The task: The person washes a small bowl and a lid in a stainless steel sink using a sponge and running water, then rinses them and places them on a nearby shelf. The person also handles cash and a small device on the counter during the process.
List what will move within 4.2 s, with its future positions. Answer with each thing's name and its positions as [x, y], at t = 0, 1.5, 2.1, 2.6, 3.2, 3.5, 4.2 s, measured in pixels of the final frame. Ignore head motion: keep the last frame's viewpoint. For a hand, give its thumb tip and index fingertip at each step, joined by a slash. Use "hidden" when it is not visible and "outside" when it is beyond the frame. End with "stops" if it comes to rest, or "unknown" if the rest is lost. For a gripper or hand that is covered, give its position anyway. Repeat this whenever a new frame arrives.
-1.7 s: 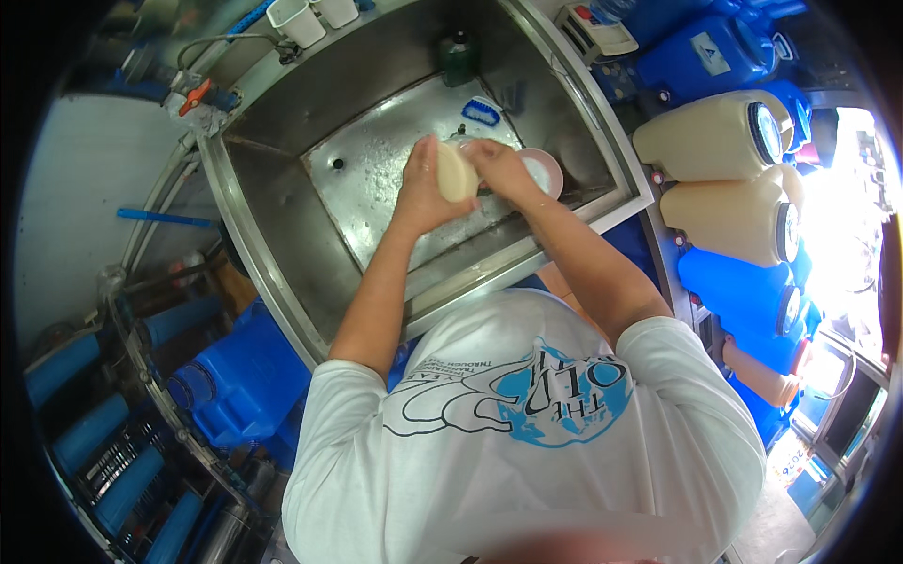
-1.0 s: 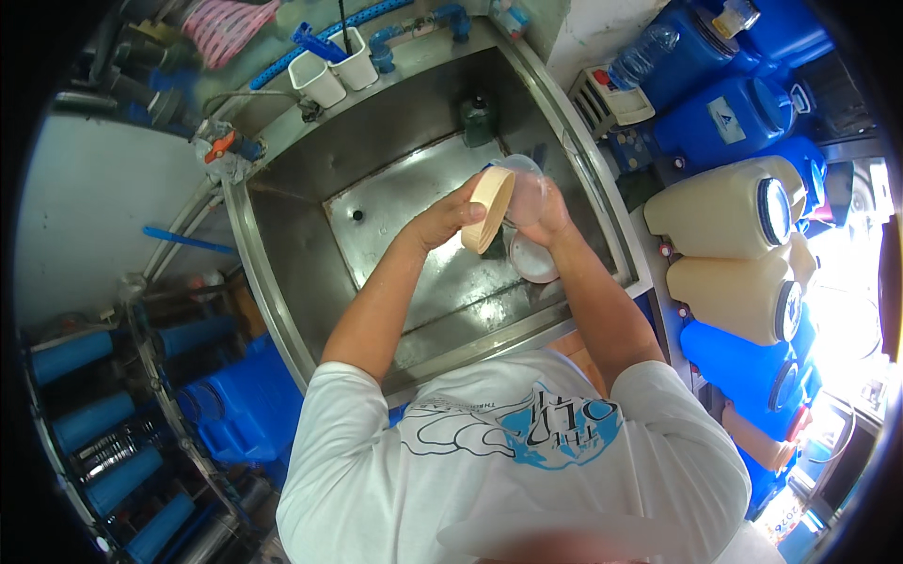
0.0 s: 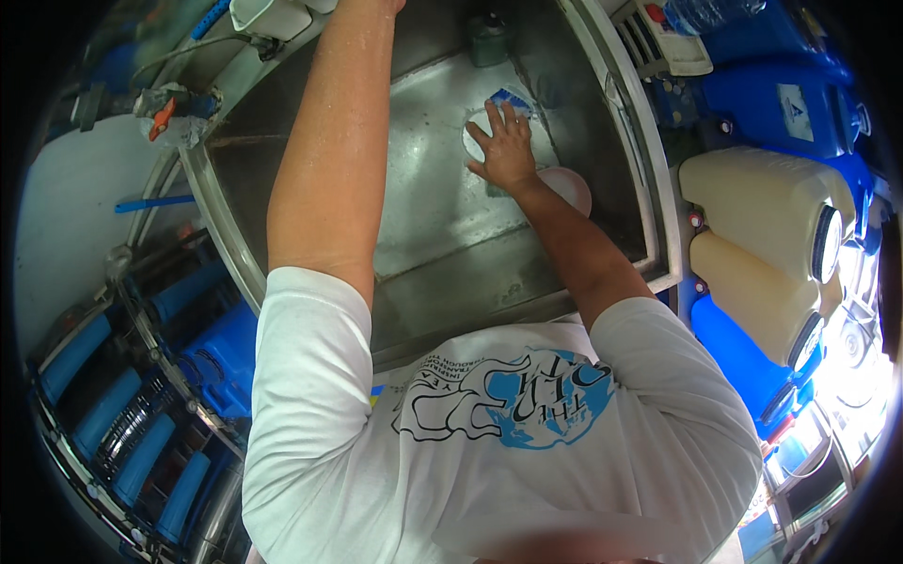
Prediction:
beige screw lid: hidden [409, 59] [499, 134] [429, 164] [451, 153] [623, 338] [684, 385]
translucent inner cap: [483, 137] [465, 63] outside [541, 275] [593, 418] [602, 437] [758, 453]
left hand: outside [435, 72]/[384, 36] [518, 165]/[504, 112] [429, 179]/[415, 118] [452, 233]/[469, 113] [604, 352]/[650, 319] [669, 398]/[692, 377]
right hand: [473, 161]/[471, 124] [470, 77]/[478, 42] [371, 1]/outside [452, 99]/[469, 52] [586, 419]/[603, 412] [600, 438]/[607, 431] [752, 447]/[764, 451]

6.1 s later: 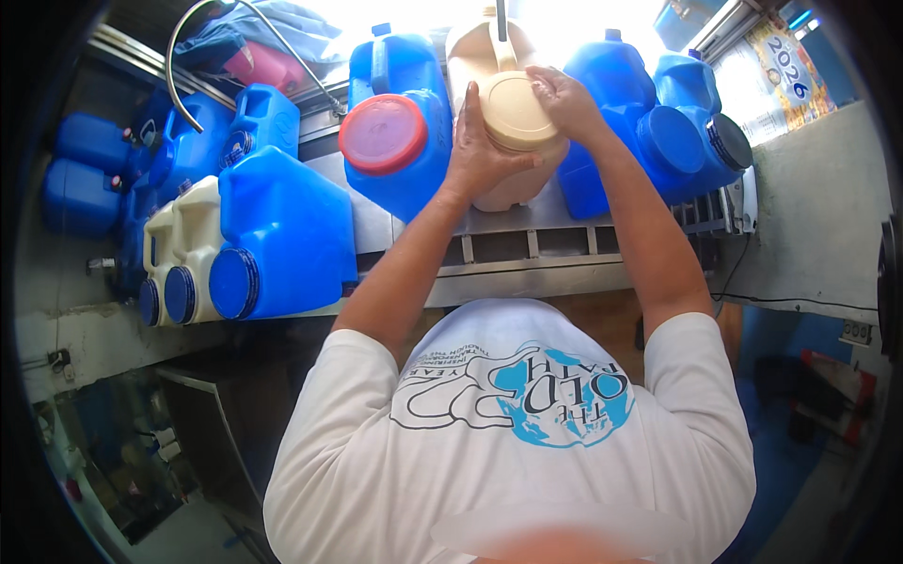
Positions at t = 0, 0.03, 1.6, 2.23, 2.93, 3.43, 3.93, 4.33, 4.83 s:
beige screw lid: [519, 110] [518, 109] [525, 120] [523, 108] [517, 108] [529, 104] [519, 101] [528, 91] [526, 92]
left hand: [540, 159]/[471, 85] [542, 159]/[470, 87] [543, 156]/[481, 97] [540, 148]/[479, 91] [546, 147]/[480, 87] [544, 144]/[494, 89] [547, 141]/[488, 86] stops
right hand: [535, 81]/[528, 69] [531, 82]/[525, 67] [510, 122]/[514, 79] [490, 115]/[508, 63] [541, 131]/[483, 78] [500, 104]/[521, 59] [547, 126]/[496, 72] [519, 121]/[503, 58] [532, 125]/[499, 69]

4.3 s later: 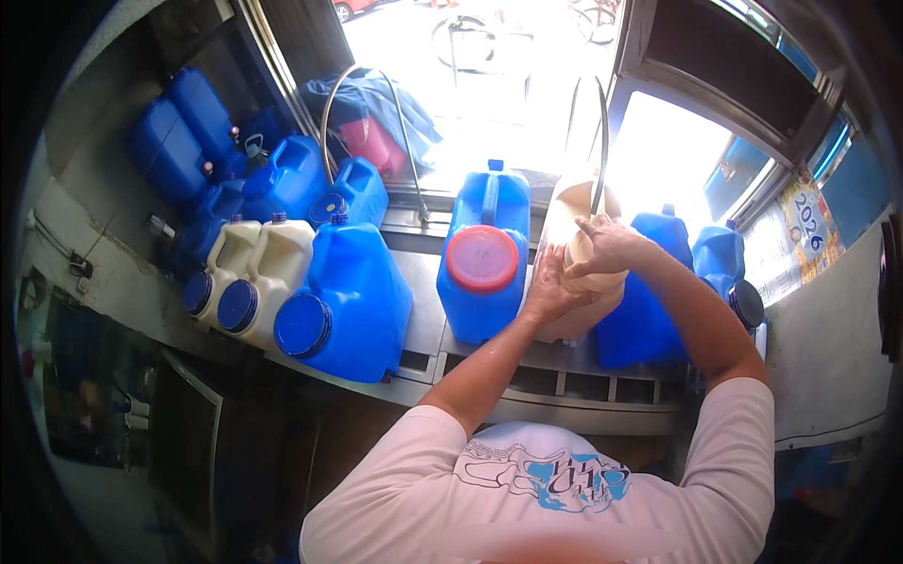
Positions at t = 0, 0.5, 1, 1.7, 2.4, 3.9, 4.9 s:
beige water jug: [578, 261] [578, 261] [578, 261] [578, 261] [578, 261] [578, 261] [569, 333]
blue water jug with blue lid: [645, 296] [645, 296] [645, 296] [645, 296] [649, 294] [657, 338] [677, 353]
left hand: [596, 299]/[560, 243] [596, 298]/[559, 242] [595, 299]/[561, 243] [597, 300]/[565, 241] [601, 219]/[568, 197] [577, 175]/[563, 179] [493, 273]/[485, 251]
right hand: [582, 280]/[580, 222] [591, 285]/[575, 231] [581, 255]/[608, 235] [588, 273]/[599, 228] [666, 241]/[679, 220] [666, 258]/[681, 242] [576, 331]/[588, 282]

